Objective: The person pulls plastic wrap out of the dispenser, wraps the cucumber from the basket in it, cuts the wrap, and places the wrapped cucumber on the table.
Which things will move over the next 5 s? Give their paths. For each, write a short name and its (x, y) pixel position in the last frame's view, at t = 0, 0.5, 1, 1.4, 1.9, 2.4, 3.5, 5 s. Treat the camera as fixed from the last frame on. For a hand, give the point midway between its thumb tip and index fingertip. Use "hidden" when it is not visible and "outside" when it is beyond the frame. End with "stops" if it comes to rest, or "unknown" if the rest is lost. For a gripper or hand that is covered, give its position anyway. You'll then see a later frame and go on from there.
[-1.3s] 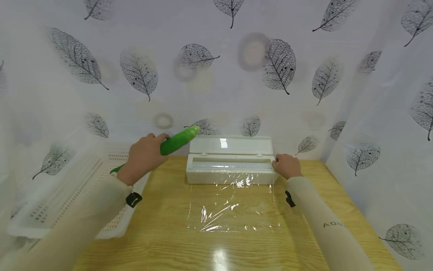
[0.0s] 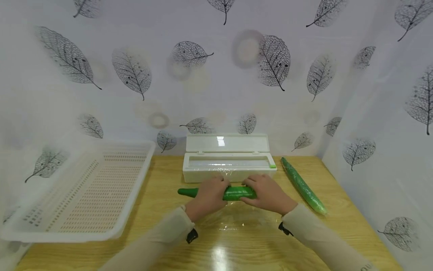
green cucumber: (225, 193) (229, 196) (232, 208) (232, 214) (232, 214) (232, 212) (232, 211) (238, 217)
left hand: (227, 196) (224, 198) (218, 210) (217, 215) (219, 216) (225, 213) (231, 213) (238, 219)
right hand: (242, 193) (245, 198) (250, 209) (248, 215) (248, 215) (255, 212) (267, 214) (277, 224)

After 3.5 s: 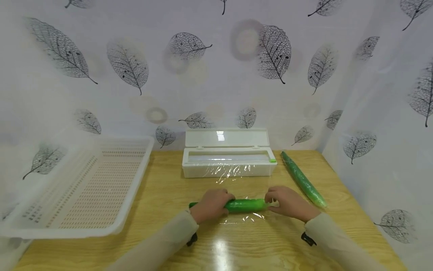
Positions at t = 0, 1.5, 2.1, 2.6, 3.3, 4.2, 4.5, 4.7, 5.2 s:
right hand: (267, 208) (277, 218) (277, 222) (277, 211) (274, 198) (274, 194) (271, 193) (268, 193) (261, 191)

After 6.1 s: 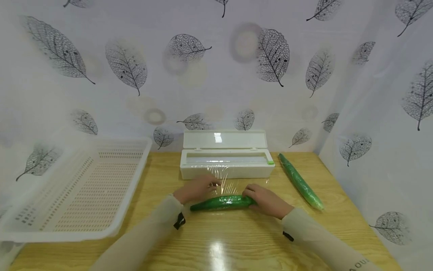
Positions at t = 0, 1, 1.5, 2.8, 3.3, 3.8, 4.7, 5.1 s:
green cucumber: (229, 202) (228, 199) (228, 197) (228, 193) (227, 193) (227, 190) stops
left hand: (220, 189) (216, 203) (215, 199) (213, 196) (213, 195) (220, 192) (219, 184) (219, 187)
right hand: (245, 203) (245, 199) (244, 198) (243, 194) (242, 193) (242, 190) (243, 188) (242, 187)

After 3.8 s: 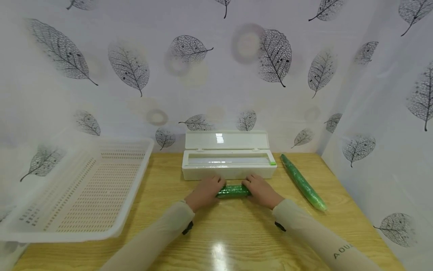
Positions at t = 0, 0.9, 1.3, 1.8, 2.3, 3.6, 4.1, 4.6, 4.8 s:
green cucumber: (229, 191) (229, 188) (229, 188) (229, 186) (229, 185) stops
left hand: (222, 193) (221, 185) (221, 188) (225, 185) (225, 183) stops
right hand: (244, 191) (245, 189) (244, 188) (245, 188) (245, 185) (247, 181) (248, 183) stops

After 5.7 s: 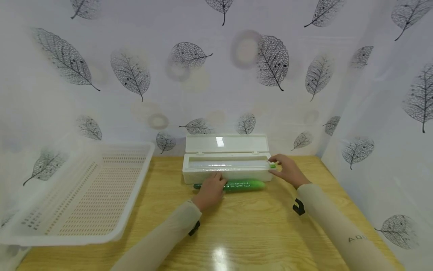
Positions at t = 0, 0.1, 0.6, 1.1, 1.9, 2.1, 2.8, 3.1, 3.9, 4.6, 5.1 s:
small green slide cutter: (273, 166) (273, 166) (273, 166) (273, 166) (273, 166) (273, 166) (271, 167) (270, 166) (231, 167) (192, 168) (187, 168)
left hand: (226, 187) (226, 187) (226, 188) (226, 187) (264, 166) (268, 166) (269, 167) (267, 167) (229, 169) (190, 170) (184, 170)

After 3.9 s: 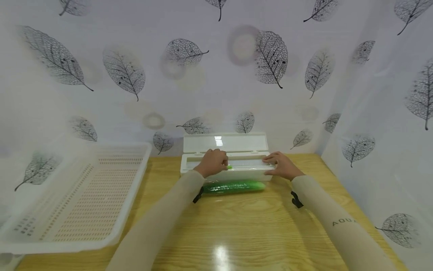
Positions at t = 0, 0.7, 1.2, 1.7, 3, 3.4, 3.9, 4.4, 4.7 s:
green cucumber: (228, 187) (228, 187) (228, 187) (228, 187) (230, 200) stops
clear plastic wrap sheet: (228, 183) (228, 183) (228, 183) (228, 183) (230, 197) stops
small green slide cutter: (229, 167) (189, 169) (185, 169) hidden (185, 168) stops
left hand: (227, 169) (188, 171) (182, 171) unknown
right hand: (263, 168) (263, 168) (263, 168) (263, 168) (265, 169) (259, 201) (255, 203) (254, 200) (254, 199)

